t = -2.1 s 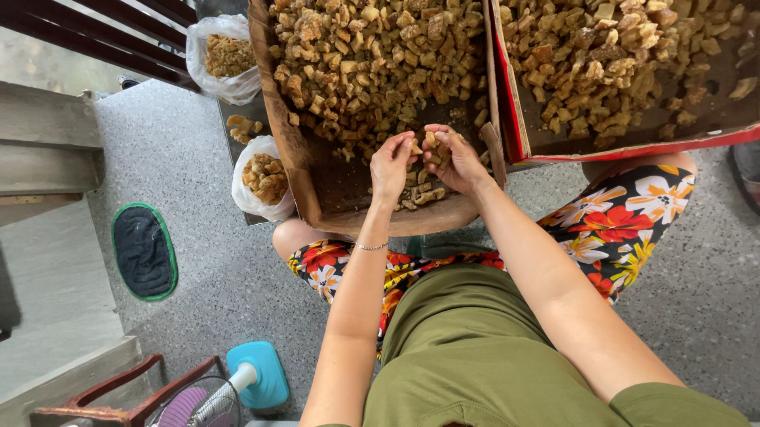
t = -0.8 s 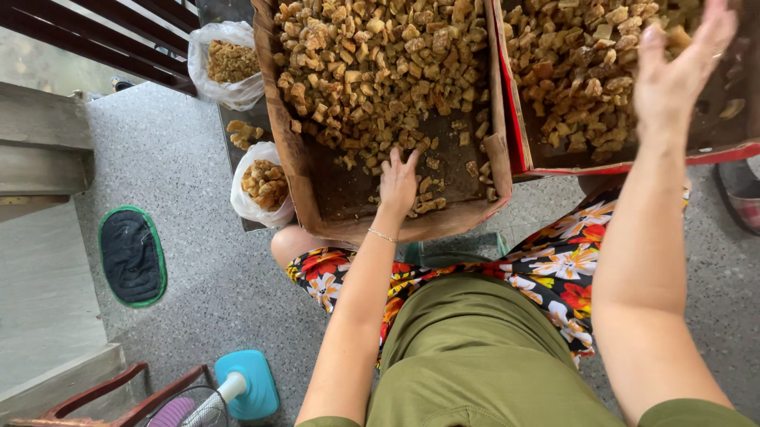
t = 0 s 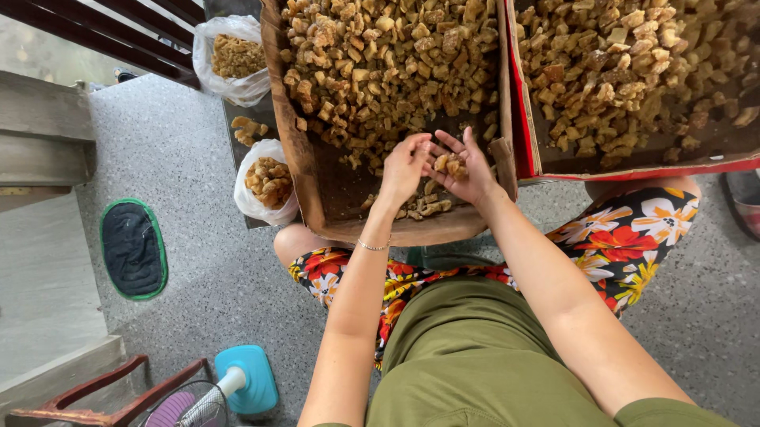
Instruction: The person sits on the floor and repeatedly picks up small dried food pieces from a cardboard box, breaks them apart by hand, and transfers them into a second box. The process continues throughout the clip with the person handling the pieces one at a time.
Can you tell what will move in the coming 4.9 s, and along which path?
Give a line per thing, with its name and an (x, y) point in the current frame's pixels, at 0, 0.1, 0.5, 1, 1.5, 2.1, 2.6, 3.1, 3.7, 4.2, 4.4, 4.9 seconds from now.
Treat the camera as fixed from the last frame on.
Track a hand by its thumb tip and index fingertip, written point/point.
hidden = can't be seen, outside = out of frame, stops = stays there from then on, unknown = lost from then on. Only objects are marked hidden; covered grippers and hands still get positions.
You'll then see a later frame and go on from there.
handful of dried food pieces: (450, 166) (449, 160) (448, 161) (434, 168) (450, 152) (593, 87) hidden hidden hidden hidden hidden hidden
heap of dried food pieces: (386, 71) (386, 71) (386, 71) (386, 71) (386, 71) (386, 71) (386, 71) (372, 93) (377, 111) (382, 124) (381, 132) (386, 141)
left hand: (427, 146)/(429, 136) (424, 151)/(424, 132) (447, 163)/(448, 153) (431, 158)/(426, 161) (442, 163)/(448, 141) (423, 177)/(424, 167) (321, 90)/(319, 83) (329, 83)/(313, 70) (391, 142)/(383, 121) (331, 117)/(309, 100) (357, 140)/(349, 131) (391, 171)/(398, 155)
right hand: (471, 129)/(437, 135) (480, 123)/(438, 126) (474, 123)/(432, 131) (443, 144)/(426, 149) (476, 124)/(443, 126) (608, 49)/(603, 61) (477, 53)/(486, 30) (418, 69)/(440, 43) (402, 139)/(408, 117) (435, 88)/(445, 68) (416, 125)/(424, 120) (436, 162)/(436, 146)

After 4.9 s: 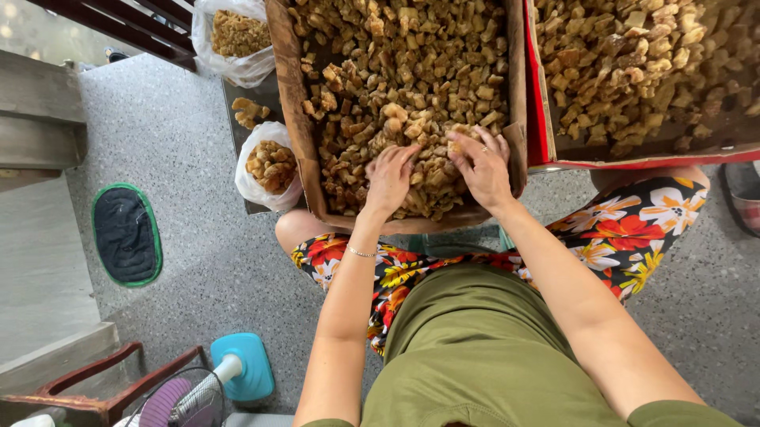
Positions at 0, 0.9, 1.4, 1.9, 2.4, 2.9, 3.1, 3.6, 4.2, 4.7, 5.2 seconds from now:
handful of dried food pieces: hidden (480, 137) (490, 152) (465, 150) (469, 157) (472, 150) (484, 149) (482, 148) (480, 150) (476, 154) (469, 152)
heap of dried food pieces: (410, 130) (423, 109) stops
left hand: (407, 163)/(414, 146) (445, 145)/(449, 128) (461, 162)/(463, 145) (448, 151)/(454, 149) (454, 154)/(453, 137) (444, 150)/(449, 138) (432, 154)/(433, 139) (432, 159)/(435, 145) (403, 141)/(403, 124) (416, 150)/(418, 135) (449, 157)/(449, 136)
right hand: (454, 154)/(454, 138) (486, 140)/(477, 125) (506, 127)/(489, 133) (478, 147)/(466, 133) (471, 146)/(457, 143) (491, 124)/(466, 131) (498, 118)/(481, 128) (490, 129)/(476, 114) (489, 119)/(471, 122) (477, 123)/(462, 135) (459, 140)/(456, 137)

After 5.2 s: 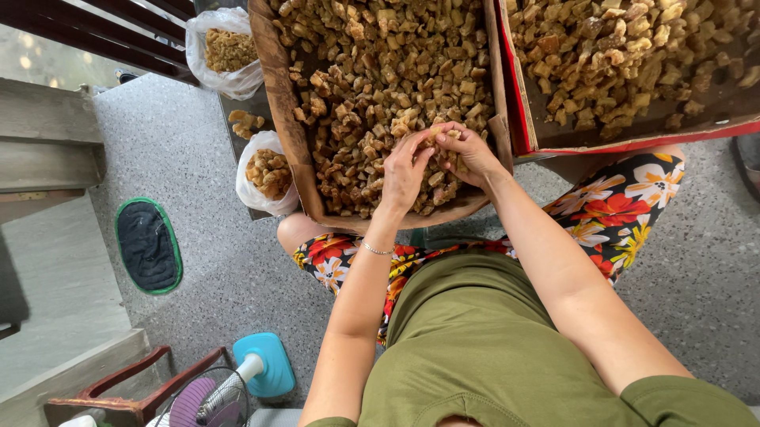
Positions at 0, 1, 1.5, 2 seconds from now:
left hand: (429, 151)/(427, 130) (421, 143)/(429, 137) (400, 127)/(392, 111) (409, 136)/(417, 132)
right hand: (440, 133)/(437, 130) (453, 124)/(442, 124) (465, 118)/(453, 121) (450, 128)/(436, 121)

